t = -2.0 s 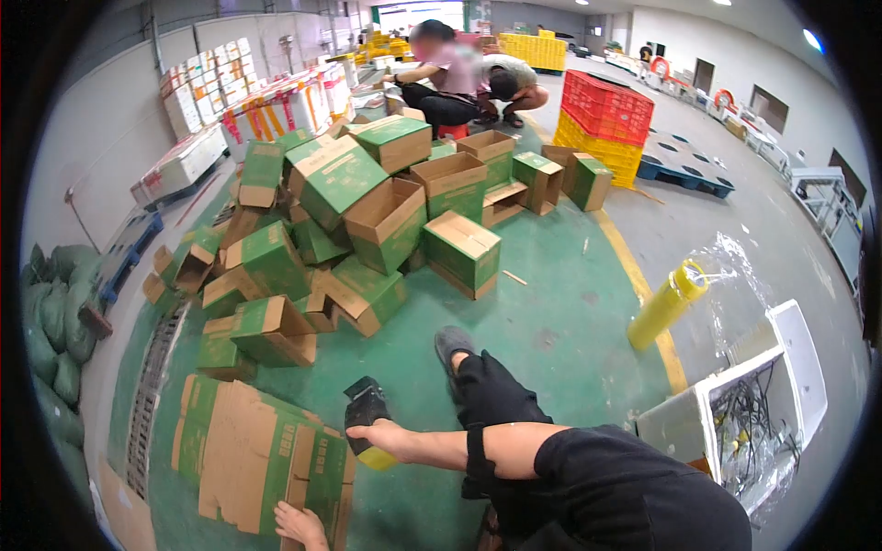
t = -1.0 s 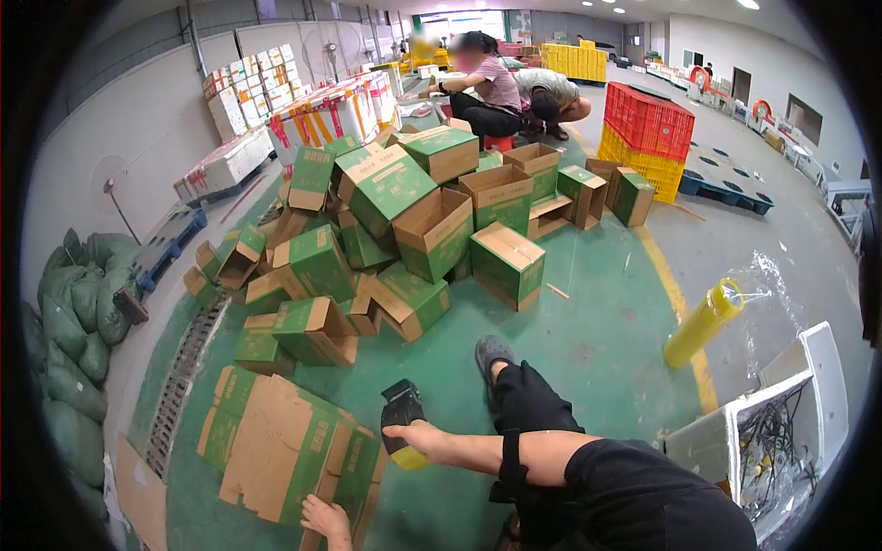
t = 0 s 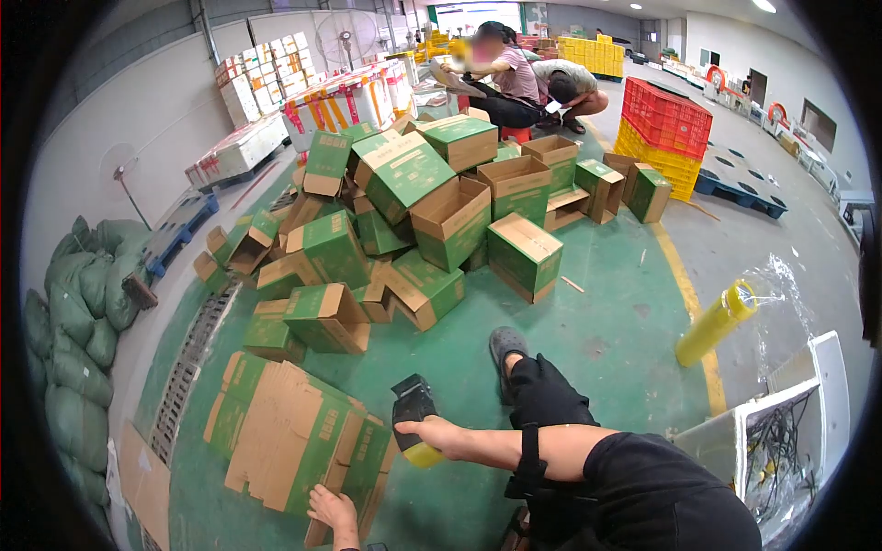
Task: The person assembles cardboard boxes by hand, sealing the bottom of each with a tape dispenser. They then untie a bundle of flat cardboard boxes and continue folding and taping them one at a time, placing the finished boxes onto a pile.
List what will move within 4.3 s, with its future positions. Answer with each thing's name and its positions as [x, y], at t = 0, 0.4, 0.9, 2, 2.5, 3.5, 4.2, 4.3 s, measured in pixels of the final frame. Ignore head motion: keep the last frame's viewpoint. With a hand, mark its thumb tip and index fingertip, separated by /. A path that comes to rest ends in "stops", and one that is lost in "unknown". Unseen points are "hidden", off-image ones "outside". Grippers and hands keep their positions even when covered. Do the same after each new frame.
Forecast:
black tape dispenser with yellow tape: [415, 417] [411, 399] [368, 386] [380, 437] [388, 433] [365, 504] [373, 463] [368, 457]
green and brown cardboard box: [360, 478] [359, 479] [393, 503] [375, 497] [401, 508] [424, 489] [398, 511] [396, 508]
left hand: [340, 498]/[319, 489] [340, 500]/[328, 493] [373, 528]/[364, 517] [329, 520]/[316, 519] [354, 537]/[334, 527] [426, 507]/[401, 500] [358, 533]/[346, 531] [347, 519]/[339, 517]
right hand: [396, 426]/[400, 437] [399, 415]/[400, 427] [401, 439]/[405, 412] [407, 475]/[409, 453] [409, 474]/[412, 452] [394, 500]/[387, 494] [403, 490]/[395, 476] [402, 486]/[388, 476]

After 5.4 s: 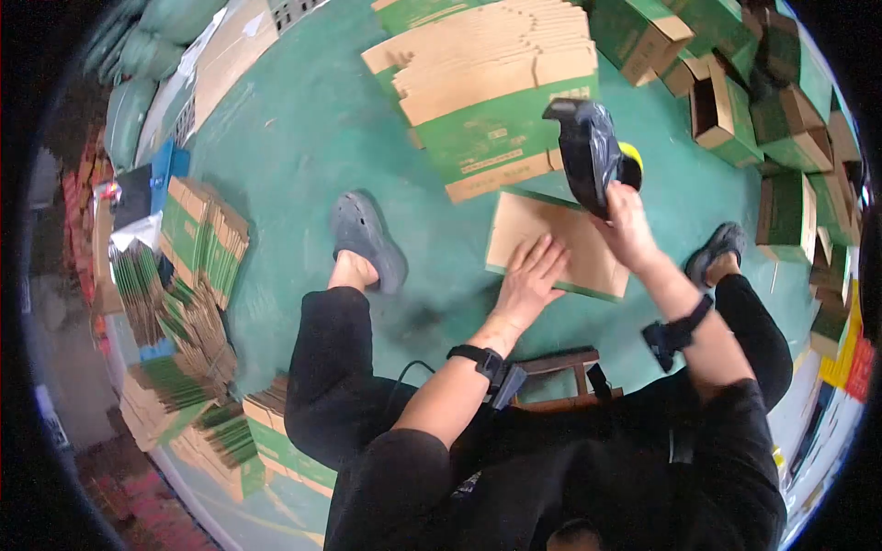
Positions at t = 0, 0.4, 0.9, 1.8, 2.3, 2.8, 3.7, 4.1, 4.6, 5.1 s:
black tape dispenser with yellow tape: [594, 156] [452, 198] [490, 222] [651, 301] [833, 283] [789, 227] [667, 208] [675, 173] [646, 158] [621, 118]
green and brown cardboard box: [557, 245] [543, 243] [565, 254] [563, 253] hidden hidden [798, 295] stops
green and brown cardboard box: [503, 117] [503, 117] [503, 117] [503, 117] [503, 117] [529, 88] [562, 226] [577, 204] [560, 241] [527, 251]
left hand: [559, 294]/[567, 250] [557, 292]/[562, 254] [557, 290]/[561, 255] [546, 199]/[514, 174] unknown
right hand: [595, 212]/[601, 176] [421, 186]/[425, 164] [483, 214]/[482, 197] [640, 263]/[635, 270] [842, 306]/[835, 282] [799, 256]/[779, 228] [645, 271]/[658, 250] [662, 223]/[672, 211] [631, 217]/[653, 199] [611, 192]/[617, 176]

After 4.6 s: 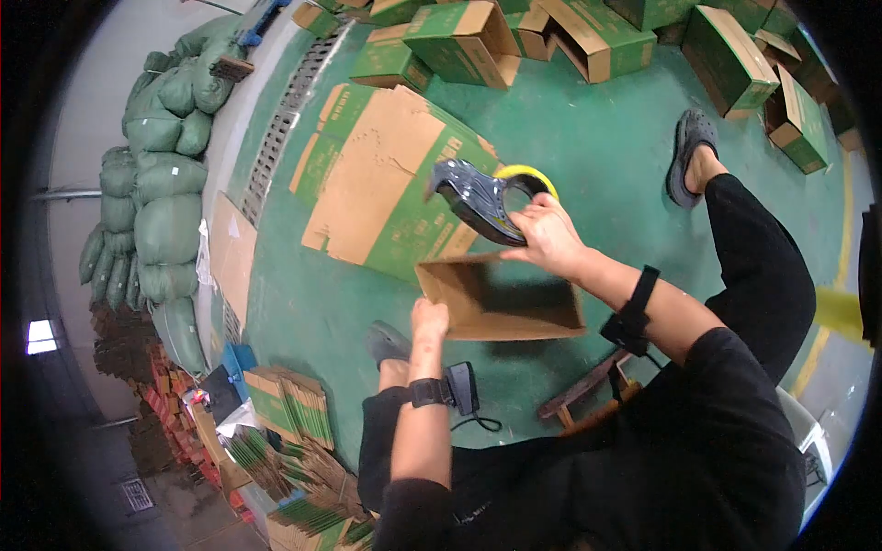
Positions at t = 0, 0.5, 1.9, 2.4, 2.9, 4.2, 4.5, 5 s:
black tape dispenser with yellow tape: [489, 198] [449, 185] [396, 319] [562, 299] [583, 281] [579, 172] [569, 230] [560, 202]
green and brown cardboard box: [499, 296] [496, 311] [485, 300] [525, 288] [501, 301] hidden hidden hidden
green and brown cardboard box: [394, 183] [394, 183] [394, 183] [394, 183] [394, 183] [512, 286] [485, 293] [508, 285]
left hand: [447, 304]/[437, 298] [541, 317]/[492, 289] [505, 336]/[483, 308] [505, 340]/[487, 323] [446, 280]/[439, 286] [487, 310]/[491, 299] [449, 299]/[439, 295] [452, 309]/[439, 296]
right hand: [511, 256]/[521, 224] [483, 248]/[480, 231] [369, 321]/[375, 301] [587, 307]/[566, 287] [568, 284]/[579, 274] [579, 264]/[600, 228] [565, 302]/[581, 266] [569, 261]/[579, 240]

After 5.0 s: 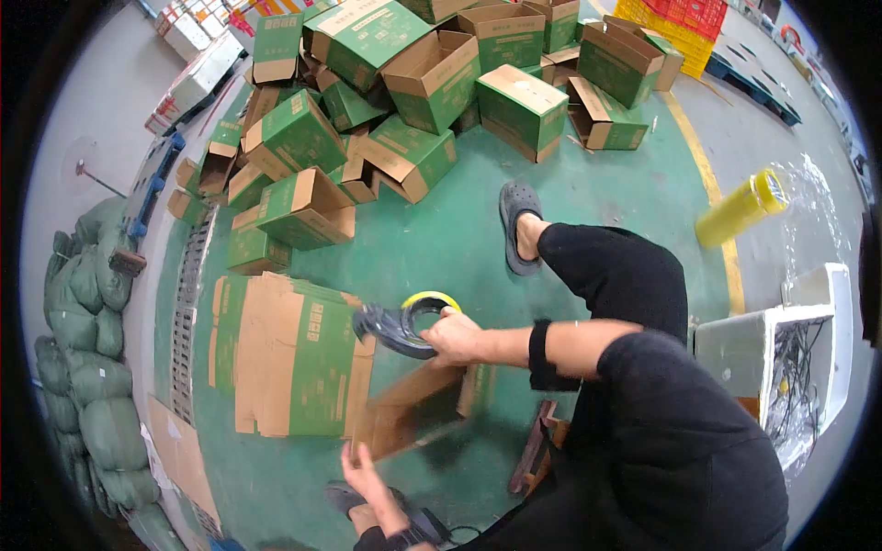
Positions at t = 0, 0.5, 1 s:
black tape dispenser with yellow tape: [405, 325] [355, 410] [377, 365]
green and brown cardboard box: [416, 406] [445, 421] [439, 427]
left hand: [366, 445]/[353, 439] [442, 415]/[409, 398] [380, 457]/[361, 456]
right hand: [435, 367]/[436, 346] [387, 402]/[380, 397] [410, 396]/[393, 380]

